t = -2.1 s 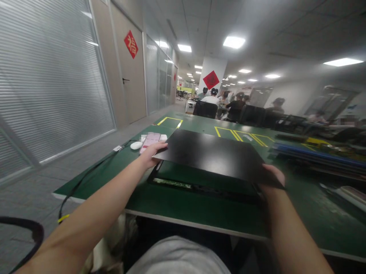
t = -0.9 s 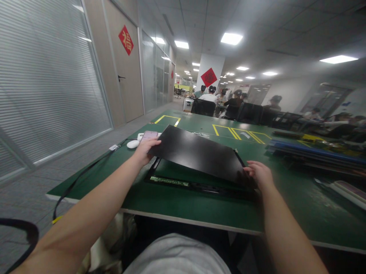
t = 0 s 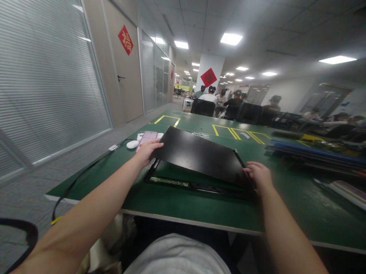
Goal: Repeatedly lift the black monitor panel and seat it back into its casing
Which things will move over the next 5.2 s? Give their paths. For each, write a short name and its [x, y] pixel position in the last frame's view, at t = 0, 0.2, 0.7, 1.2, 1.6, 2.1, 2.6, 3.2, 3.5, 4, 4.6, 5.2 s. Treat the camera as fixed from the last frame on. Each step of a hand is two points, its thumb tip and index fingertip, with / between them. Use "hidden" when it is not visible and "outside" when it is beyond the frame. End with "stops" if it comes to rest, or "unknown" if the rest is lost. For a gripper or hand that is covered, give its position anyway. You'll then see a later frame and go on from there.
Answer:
left hand: [165, 146]/[167, 141] [166, 147]/[167, 142] [166, 148]/[168, 143] [167, 149]/[169, 145] [168, 151]/[169, 147] [167, 153]/[169, 150] stops

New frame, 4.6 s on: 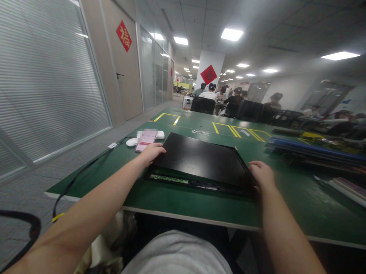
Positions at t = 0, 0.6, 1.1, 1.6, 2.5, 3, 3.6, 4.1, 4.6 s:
right hand: [252, 167]/[249, 165] [247, 172]/[242, 168] [248, 175]/[242, 168] stops

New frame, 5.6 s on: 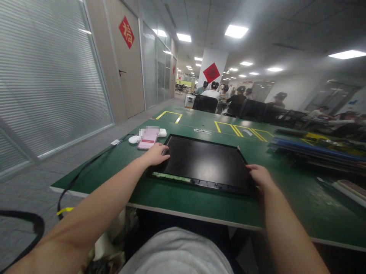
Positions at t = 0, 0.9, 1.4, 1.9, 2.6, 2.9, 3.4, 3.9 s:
left hand: [169, 156]/[169, 149] [165, 172]/[175, 158] [166, 172]/[174, 159] [169, 165]/[172, 153] [161, 154]/[168, 152] [161, 154]/[168, 152] [161, 153]/[168, 150] [162, 155]/[170, 142]

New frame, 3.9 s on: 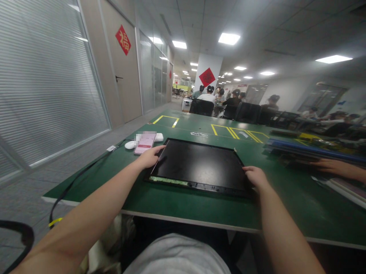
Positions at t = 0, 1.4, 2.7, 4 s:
black monitor panel: [200, 163] [200, 160] [200, 160] [200, 154]
black monitor casing frame: [197, 186] [197, 182] [197, 167] [197, 167]
left hand: [159, 160]/[167, 147] [168, 154]/[166, 147] [167, 153]/[166, 146] [165, 144]/[166, 133]
right hand: [247, 175]/[241, 169] [247, 175]/[241, 170] [246, 175]/[241, 170] [242, 166]/[243, 165]

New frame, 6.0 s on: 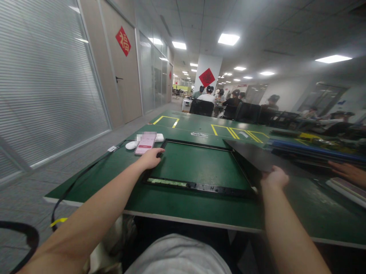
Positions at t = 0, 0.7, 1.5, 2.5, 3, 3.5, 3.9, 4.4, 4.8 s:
black monitor panel: [262, 158] [256, 158] [254, 157] [253, 156] [256, 155] [251, 147] [223, 146] [199, 151] [196, 151]
left hand: [159, 160]/[167, 153] [158, 161]/[167, 154] [156, 160]/[167, 154] [156, 160]/[167, 154] [156, 160]/[167, 154] [164, 152]/[166, 149] [163, 139]/[168, 143] [159, 143]/[160, 139] [158, 144]/[162, 136]
right hand: [271, 167]/[278, 167] [263, 169]/[269, 168] [259, 165]/[263, 166] [259, 166]/[261, 166] [264, 163]/[267, 162] [271, 161]/[273, 158] [267, 159]/[263, 156] [244, 164]/[242, 160] [248, 165]/[245, 158]

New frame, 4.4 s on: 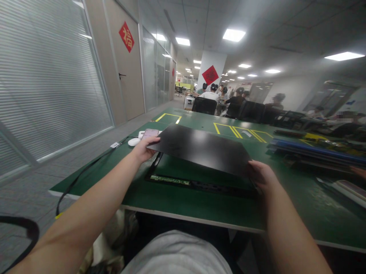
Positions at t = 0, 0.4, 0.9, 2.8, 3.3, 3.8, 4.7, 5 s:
black monitor panel: [201, 149] [198, 149] [198, 152] [200, 156] stops
left hand: [161, 140]/[162, 136] [160, 141]/[165, 133] [163, 147]/[164, 138] [169, 152]/[166, 144] [169, 146]/[165, 144] [169, 146]/[168, 143] stops

